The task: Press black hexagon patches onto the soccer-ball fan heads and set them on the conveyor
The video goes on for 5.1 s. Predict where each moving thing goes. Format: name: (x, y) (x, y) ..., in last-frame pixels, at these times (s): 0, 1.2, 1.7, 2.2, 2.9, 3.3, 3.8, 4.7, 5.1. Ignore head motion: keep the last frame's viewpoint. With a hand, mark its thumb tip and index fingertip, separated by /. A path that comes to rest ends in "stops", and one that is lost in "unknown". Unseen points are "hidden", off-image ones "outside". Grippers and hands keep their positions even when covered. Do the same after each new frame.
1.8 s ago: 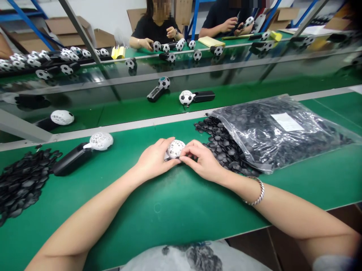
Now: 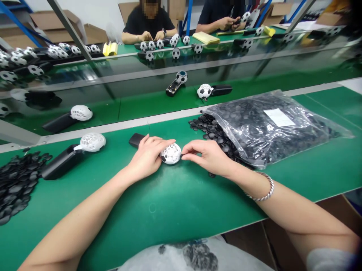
soccer-ball handheld fan with black handle: (161, 151) (161, 145) hidden hidden (160, 149) (159, 149) (159, 149) (168, 147) (170, 146)
small black patch: (182, 156) (182, 155) hidden hidden (174, 162) (173, 162) (173, 163) hidden hidden
left hand: (158, 156)/(175, 142) (175, 162)/(175, 148) unknown

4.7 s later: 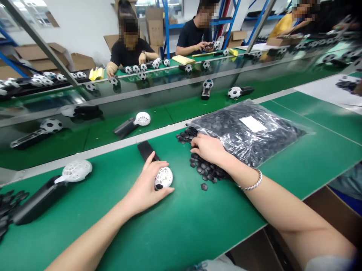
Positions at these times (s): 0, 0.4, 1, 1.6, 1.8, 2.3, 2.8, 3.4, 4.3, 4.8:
soccer-ball handheld fan with black handle: (157, 166) (160, 162) (162, 162) (161, 161) (161, 161) (164, 163) (165, 162) (166, 162) stops
small black patch: hidden hidden hidden hidden hidden hidden (184, 157) (167, 176) (162, 176) hidden
left hand: (168, 189)/(168, 165) (164, 190)/(165, 164) (167, 190)/(166, 164) (165, 188)/(166, 165) (165, 186)/(167, 166) (156, 187)/(164, 165) (155, 187)/(164, 165) (154, 187)/(164, 166) (162, 182)/(161, 163) (156, 179)/(155, 160)
right hand: (192, 150)/(193, 148) (182, 156)/(180, 155) (167, 184)/(166, 186) (165, 184)/(170, 181) (168, 179)/(171, 176) (194, 158)/(193, 156) (187, 157)/(185, 159) (170, 177)/(168, 178) (161, 177)/(166, 171) (169, 174)/(164, 157)

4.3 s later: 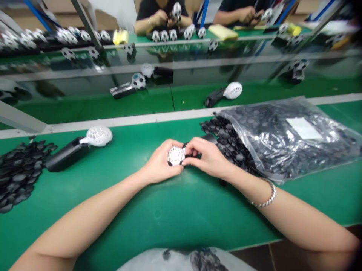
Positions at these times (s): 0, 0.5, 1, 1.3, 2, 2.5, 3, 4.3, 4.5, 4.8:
soccer-ball handheld fan with black handle: (184, 152) (182, 151) (186, 60) (192, 64) (226, 68) stops
soccer-ball handheld fan with black handle: (157, 72) (157, 72) (157, 72) (157, 72) (175, 64) (179, 134) (178, 161) (179, 167) (183, 167) (182, 165)
left hand: (181, 167)/(183, 148) (176, 163)/(177, 144) (169, 138)/(169, 127) (173, 147)/(173, 132) (169, 141)/(170, 130) (183, 143)/(178, 130) (170, 166)/(171, 152) (186, 167)/(180, 144) stops
right hand: (182, 162)/(188, 157) (191, 161)/(187, 143) (185, 65)/(189, 66) (189, 66)/(192, 59) (180, 85)/(186, 82) (179, 156)/(184, 143) (217, 146)/(217, 144) (190, 165)/(187, 161) (189, 167)/(187, 158) (189, 166)/(190, 164)

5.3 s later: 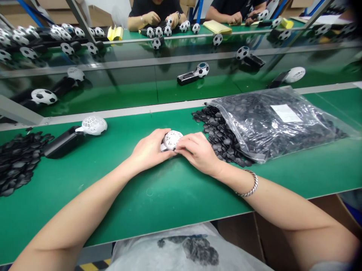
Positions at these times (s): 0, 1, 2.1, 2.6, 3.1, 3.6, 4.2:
small black patch: (175, 150) (175, 149) (176, 149) (175, 149) (177, 148) (174, 149) (183, 149)
right hand: (178, 149)/(178, 150) (177, 148)/(179, 134) (180, 150)/(179, 149) (178, 150)/(182, 150) (179, 149)/(180, 134) (178, 151)/(174, 149) (187, 151)/(182, 153)

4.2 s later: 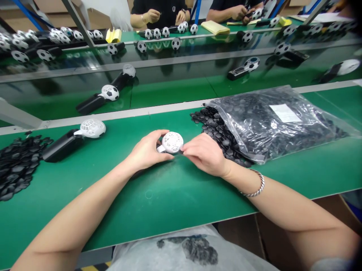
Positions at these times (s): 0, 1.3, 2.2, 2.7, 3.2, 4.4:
soccer-ball handheld fan with black handle: (165, 145) (156, 142) (161, 139) (161, 140) (160, 139) (166, 139)
small black patch: hidden hidden (193, 143) (182, 148) (174, 154) hidden
left hand: (173, 157)/(170, 133) (158, 147)/(171, 132) (155, 145)/(175, 134) (163, 151)/(177, 133) (176, 155)/(176, 133) (174, 161)/(179, 139)
right hand: (185, 154)/(180, 155) (200, 145)/(199, 142) (195, 142)/(193, 144) (186, 148)/(180, 147) (175, 153)/(176, 144) (187, 135)/(185, 134)

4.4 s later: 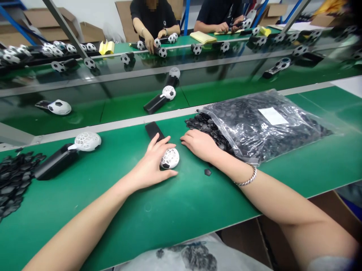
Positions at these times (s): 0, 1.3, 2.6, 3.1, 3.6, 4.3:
soccer-ball handheld fan with black handle: (163, 148) (162, 144) (166, 147) (167, 149) (169, 151) (171, 145)
soccer-ball handheld fan with black handle: (173, 77) (173, 77) hidden (142, 101) (113, 144) (113, 144)
left hand: (171, 169)/(176, 147) (169, 167)/(173, 148) (172, 168)/(174, 154) (175, 172)/(179, 156) (171, 172)/(175, 153) (164, 164)/(170, 144)
right hand: (183, 142)/(181, 140) (175, 160)/(173, 161) unknown

